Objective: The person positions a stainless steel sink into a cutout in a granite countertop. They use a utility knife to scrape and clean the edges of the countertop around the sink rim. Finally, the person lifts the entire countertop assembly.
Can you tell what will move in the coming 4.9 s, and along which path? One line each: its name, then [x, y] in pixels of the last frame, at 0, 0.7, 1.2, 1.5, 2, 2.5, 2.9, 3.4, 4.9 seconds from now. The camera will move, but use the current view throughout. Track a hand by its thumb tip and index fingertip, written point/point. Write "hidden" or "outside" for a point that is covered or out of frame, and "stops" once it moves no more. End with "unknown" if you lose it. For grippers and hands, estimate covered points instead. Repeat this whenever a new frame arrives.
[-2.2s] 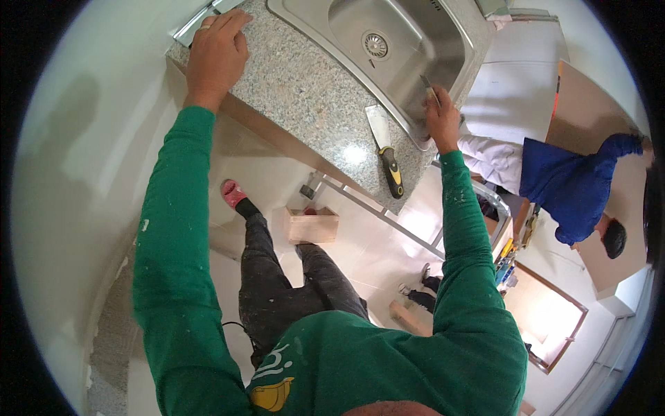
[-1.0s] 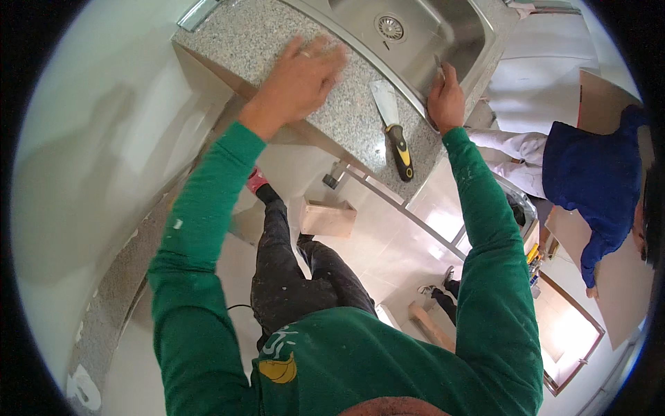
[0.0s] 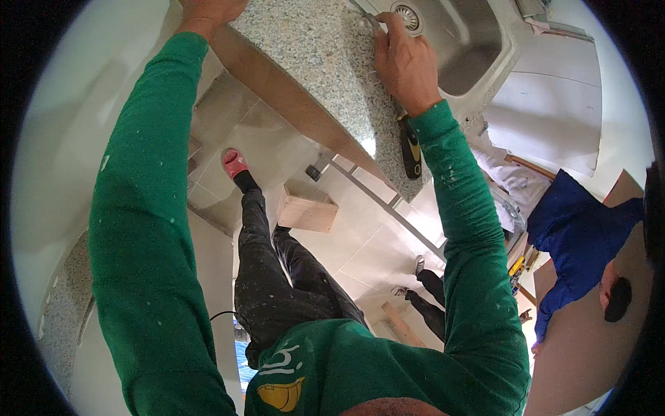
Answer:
small utility blade with cream grip: [369, 17] [370, 17] [364, 10] outside outside [353, 3] outside outside hidden
right hand: [378, 33]/[379, 20] [371, 24]/[381, 20] [372, 25]/[381, 20] [362, 7]/outside [353, 4]/outside [347, 5]/[355, 0] outside outside outside

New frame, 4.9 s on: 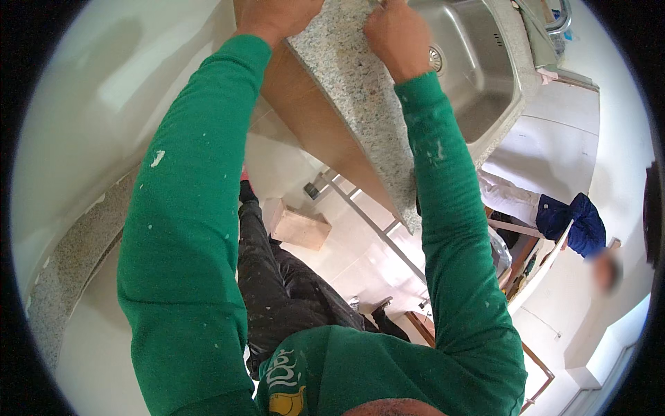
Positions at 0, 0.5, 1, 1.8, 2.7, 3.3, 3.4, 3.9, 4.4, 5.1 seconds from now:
small utility blade with cream grip: hidden hidden hidden [473, 55] [474, 93] [473, 92] [472, 91] [471, 86] [474, 91] [465, 83]
left hand: outside outside outside outside [378, 30]/[376, 21] [376, 26]/[369, 22] [366, 22]/[362, 17] [371, 35]/[365, 26] [384, 60]/[372, 46] outside
right hand: [374, 6]/[381, 5] outside outside [468, 65]/[471, 60] [473, 100]/[474, 99] [471, 99]/[473, 96] [471, 99]/[473, 95] [470, 96]/[472, 95] [472, 96]/[475, 94] [461, 85]/[462, 72]

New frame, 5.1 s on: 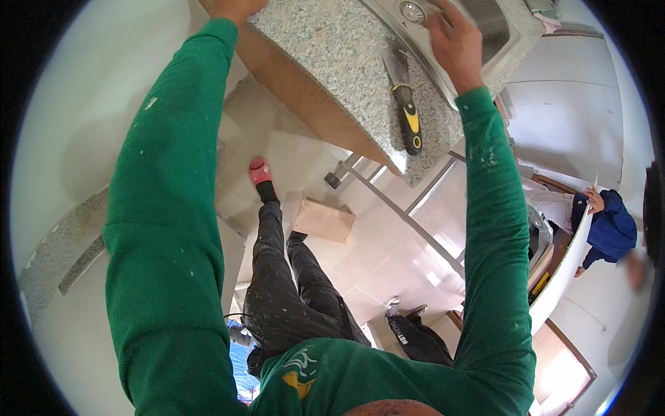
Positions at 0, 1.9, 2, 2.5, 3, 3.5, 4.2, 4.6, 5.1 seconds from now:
small utility blade with cream grip: [432, 9] hidden hidden hidden [372, 8] [371, 7] hidden hidden hidden
right hand: [427, 11]/outside [376, 13]/[378, 3] [375, 14]/[378, 4] [371, 9]/outside [374, 12]/[377, 2] [374, 10]/outside outside outside outside

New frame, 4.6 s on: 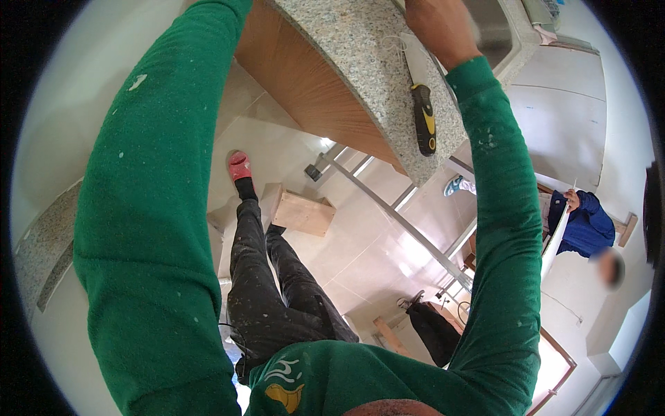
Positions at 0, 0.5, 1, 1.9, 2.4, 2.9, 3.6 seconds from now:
small utility blade with cream grip: hidden hidden [411, 12] [474, 137] [493, 110] [508, 88] [508, 88]
right hand: outside outside [429, 18]/[416, 10] [468, 132]/[475, 114] [503, 85]/[511, 75] [410, 126]/[429, 103] [424, 114]/[437, 97]

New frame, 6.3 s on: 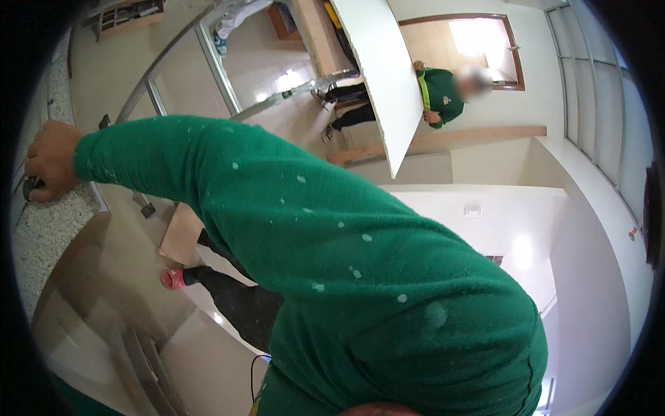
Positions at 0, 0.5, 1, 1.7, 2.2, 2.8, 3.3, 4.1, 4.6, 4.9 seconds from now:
putty knife with black and yellow handle: [31, 185] [44, 152] [37, 149] [48, 164] [29, 191] [44, 181] [32, 177] [38, 178] [24, 186] [33, 190]

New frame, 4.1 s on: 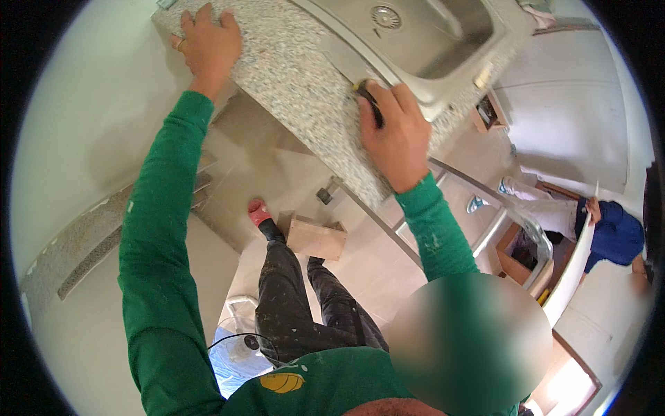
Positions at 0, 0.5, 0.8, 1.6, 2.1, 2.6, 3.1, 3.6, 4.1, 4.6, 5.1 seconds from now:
putty knife with black and yellow handle: [364, 87] [367, 83] [353, 86] [354, 79] [323, 71] [360, 78] [358, 80] [345, 70] [353, 71] [365, 72] [357, 72]
right hand: [366, 104]/[372, 88] [371, 107]/[373, 85] [353, 108]/[356, 85] [354, 96]/[356, 81] [307, 100]/[309, 84] [359, 98]/[353, 79] [366, 100]/[354, 80] [344, 93]/[342, 76] [354, 97]/[348, 75] [370, 95]/[360, 77] [366, 92]/[353, 71]

